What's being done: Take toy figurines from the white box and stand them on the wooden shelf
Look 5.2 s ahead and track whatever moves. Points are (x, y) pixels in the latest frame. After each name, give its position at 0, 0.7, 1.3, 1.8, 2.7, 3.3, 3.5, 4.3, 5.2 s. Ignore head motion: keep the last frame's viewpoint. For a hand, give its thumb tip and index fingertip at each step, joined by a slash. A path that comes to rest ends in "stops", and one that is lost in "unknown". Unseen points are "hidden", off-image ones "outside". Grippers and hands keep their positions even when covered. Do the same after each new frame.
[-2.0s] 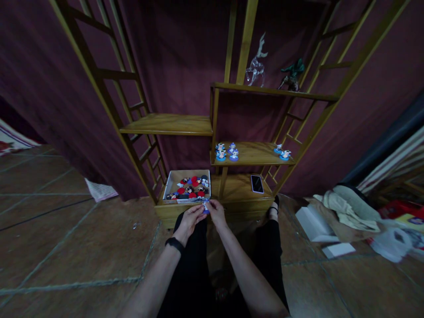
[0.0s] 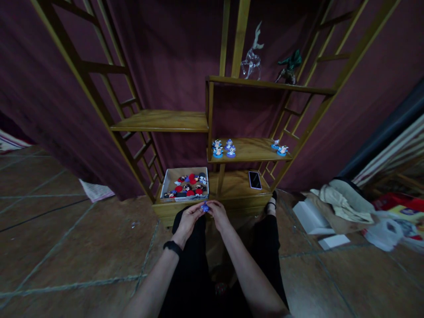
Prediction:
right hand: (209, 203)/(209, 204) (208, 204)/(207, 199) (211, 202)/(210, 206) (211, 205)/(211, 205) (211, 207)/(210, 205) (209, 211)/(209, 207) (209, 210)/(209, 207) (209, 213)/(209, 207) (210, 215)/(207, 208)

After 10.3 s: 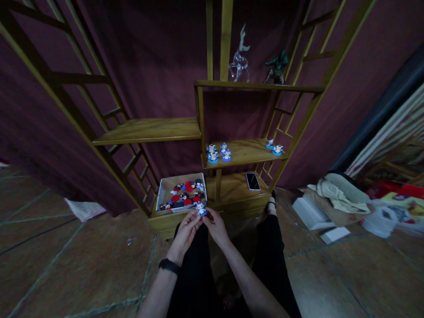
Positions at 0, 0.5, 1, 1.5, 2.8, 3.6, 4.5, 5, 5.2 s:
left hand: (200, 218)/(199, 212) (199, 220)/(200, 213) (198, 218)/(199, 212) (195, 218)/(196, 211) (198, 219)/(198, 212) (200, 221)/(201, 214) (200, 222)/(201, 214) (202, 224)/(201, 214) (203, 226)/(201, 215)

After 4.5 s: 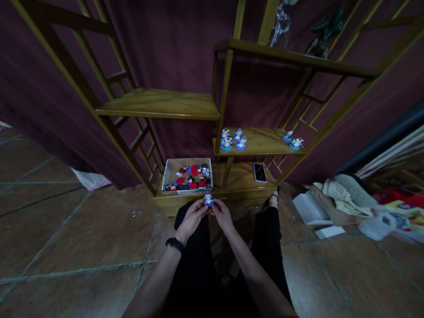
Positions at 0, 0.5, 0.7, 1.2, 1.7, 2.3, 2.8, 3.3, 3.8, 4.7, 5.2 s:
white duck figurine on a purple base: (209, 200) (208, 202) (208, 203) (209, 196) (209, 193) (216, 198) (219, 205) (211, 199) (203, 189) stops
left hand: (207, 208)/(208, 200) (209, 211)/(207, 200) (209, 212)/(207, 201) (209, 204)/(209, 195) (207, 201)/(208, 191) (210, 207)/(215, 198) (212, 213)/(218, 204) (211, 206)/(213, 199) (200, 195)/(200, 190) (198, 189)/(203, 190) (196, 189)/(203, 191)
right hand: (212, 206)/(212, 201) (211, 207)/(211, 202) (212, 207)/(212, 202) (211, 200)/(213, 196) (210, 196)/(212, 193) (216, 202)/(217, 198) (220, 208)/(221, 205) (213, 201)/(215, 199) (205, 192)/(207, 188) (205, 191)/(205, 190) (204, 192)/(204, 191)

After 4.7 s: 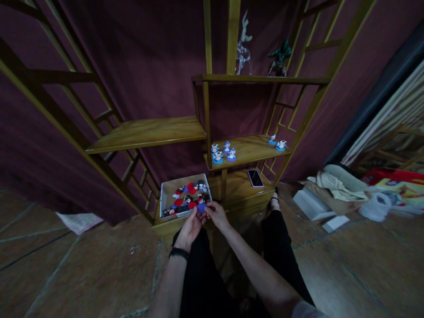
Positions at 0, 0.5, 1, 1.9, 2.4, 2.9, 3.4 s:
left hand: (198, 208)/(203, 208) (196, 208)/(204, 208) (197, 208)/(204, 208) (207, 215)/(205, 211) (205, 213)/(204, 209) stops

